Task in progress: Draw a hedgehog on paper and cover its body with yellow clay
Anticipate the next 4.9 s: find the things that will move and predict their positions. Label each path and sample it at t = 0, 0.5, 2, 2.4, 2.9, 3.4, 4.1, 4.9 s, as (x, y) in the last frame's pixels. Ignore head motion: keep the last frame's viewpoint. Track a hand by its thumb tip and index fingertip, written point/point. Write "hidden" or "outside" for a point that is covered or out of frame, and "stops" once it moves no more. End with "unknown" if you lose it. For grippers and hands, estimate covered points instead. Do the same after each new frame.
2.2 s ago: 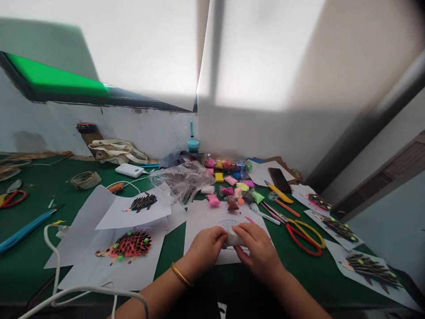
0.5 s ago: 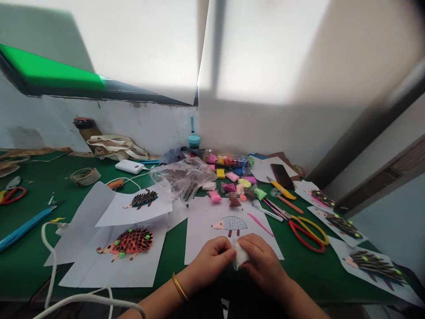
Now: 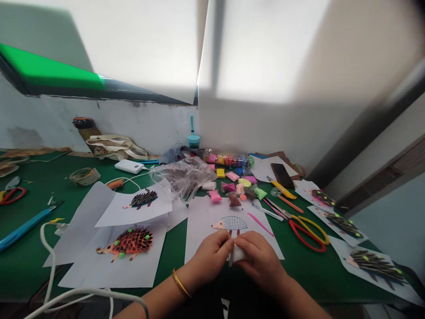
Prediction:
white clay packet: (237, 253) (234, 209) hidden hidden (203, 198) stops
yellow clay packet: (220, 173) (220, 173) (228, 190) (230, 198) (237, 212) (237, 214) (228, 207) (227, 208)
left hand: (235, 241)/(230, 251) (223, 203)/(226, 199) (210, 201)/(211, 188) (216, 198)/(217, 193) (229, 215)/(230, 213) (226, 216)/(227, 220) (231, 217)/(226, 222) (234, 221)/(229, 229)
right hand: (236, 257)/(233, 243) (237, 218)/(234, 204) (233, 188)/(229, 184) (236, 197)/(232, 192) (237, 216)/(234, 209) (239, 217)/(236, 206) (235, 221)/(234, 210) (233, 222)/(235, 226)

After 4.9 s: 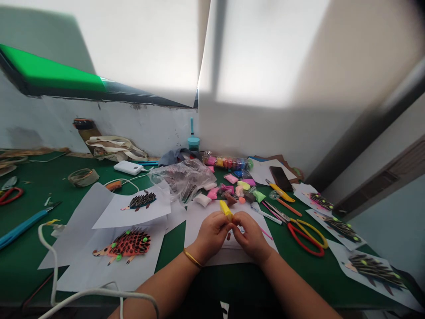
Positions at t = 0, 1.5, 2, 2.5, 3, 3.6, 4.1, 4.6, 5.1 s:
yellow clay packet: (226, 210) (229, 210) (227, 210) (227, 211) (225, 211) (226, 216) (233, 219) stops
left hand: (233, 224)/(228, 232) (232, 225)/(230, 232) (230, 225)/(230, 229) (228, 222)/(228, 229) (228, 222)/(228, 226) (219, 214)/(219, 223) (226, 219)/(225, 226) (230, 220)/(226, 228) (223, 216)/(222, 223)
right hand: (232, 225)/(234, 229) (235, 221)/(236, 229) (234, 222)/(231, 226) (232, 220)/(232, 227) (231, 220)/(231, 225) (231, 219)/(231, 218) (225, 226)/(226, 208) (229, 221)/(229, 229) (228, 225)/(228, 208)

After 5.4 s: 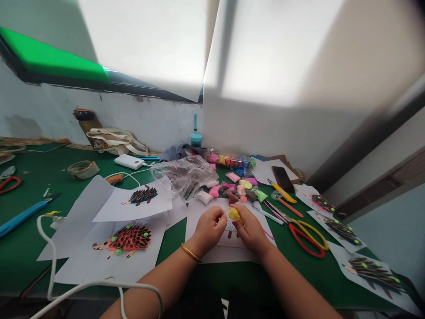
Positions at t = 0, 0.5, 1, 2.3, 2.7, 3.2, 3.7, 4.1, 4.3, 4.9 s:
left hand: (225, 216)/(225, 222) (227, 215)/(227, 215) (230, 219)/(230, 214) (225, 214)/(224, 217) (227, 215)/(225, 217) (229, 216)/(230, 209) (230, 221)/(234, 209) (229, 217)/(231, 208) (231, 220)/(232, 212) (227, 216)/(227, 209)
right hand: (234, 220)/(231, 207) (229, 222)/(230, 207) (233, 217)/(229, 215) (229, 220)/(231, 208) (235, 216)/(230, 216) (228, 222)/(228, 214) (233, 222)/(232, 227) (230, 220)/(231, 228) (229, 221)/(231, 230) (227, 221)/(228, 212)

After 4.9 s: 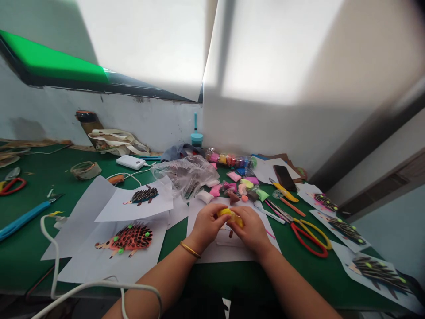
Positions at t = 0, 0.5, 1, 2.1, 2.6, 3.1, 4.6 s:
left hand: (228, 215)/(228, 208) (230, 216)/(233, 212) (231, 220)/(233, 216) (231, 217)/(230, 213) (231, 218)/(230, 217) (220, 203)/(220, 202) (224, 207)/(224, 203)
right hand: (228, 221)/(228, 212) (229, 221)/(229, 211) (231, 222)/(234, 226) (226, 225)/(229, 223) (229, 221)/(229, 227) (232, 221)/(230, 217) (231, 220)/(233, 205)

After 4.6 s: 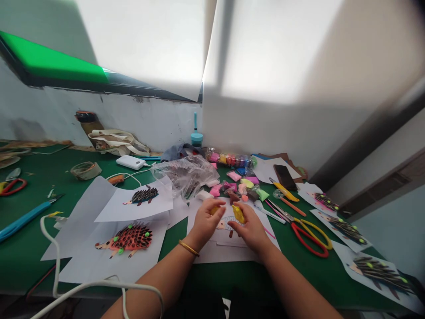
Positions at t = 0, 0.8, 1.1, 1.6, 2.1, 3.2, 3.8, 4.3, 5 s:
yellow clay packet: (238, 214) (235, 214) (232, 215) (231, 212) (232, 210) (230, 213) (230, 211) (229, 214) (231, 215)
left hand: (224, 207)/(224, 203) (229, 213)/(229, 213) (228, 211)/(226, 211) (228, 211)/(231, 211) (233, 217)/(230, 209) (236, 222)/(229, 202) (231, 217)/(229, 207) (230, 220)/(230, 208) (232, 222)/(232, 207)
right hand: (231, 220)/(233, 204) (233, 220)/(232, 206) (233, 221)/(232, 218) (233, 220)/(231, 214) (238, 215)/(235, 214) (240, 211)/(238, 213) (239, 212)/(237, 213) (238, 214)/(234, 211) (245, 216)/(235, 210)

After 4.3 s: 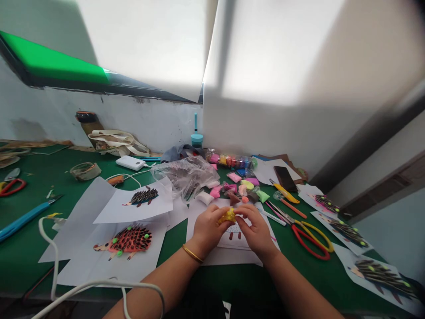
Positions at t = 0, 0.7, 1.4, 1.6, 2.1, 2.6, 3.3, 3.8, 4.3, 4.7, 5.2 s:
yellow clay packet: (229, 216) (232, 217) (229, 218) (230, 221) (235, 210) (240, 188) stops
small lump of yellow clay: hidden hidden hidden hidden (217, 219) (215, 205) hidden hidden hidden hidden (211, 204)
left hand: (231, 222)/(231, 210) (232, 224)/(232, 209) (233, 224)/(232, 210) (233, 224)/(233, 211) (231, 217)/(228, 205) (219, 202)/(219, 200) (212, 199)/(235, 202) (198, 196)/(223, 193) (209, 200)/(225, 194) (227, 207)/(228, 208) (212, 199)/(213, 199)
right hand: (238, 216)/(234, 213) (246, 218)/(236, 212) (243, 225)/(232, 217) (243, 227)/(232, 220) (244, 206)/(244, 206) (247, 196)/(243, 195) (210, 238)/(211, 208) (198, 262)/(198, 216) (194, 281)/(186, 229) (236, 210)/(233, 196) (259, 220)/(253, 215)

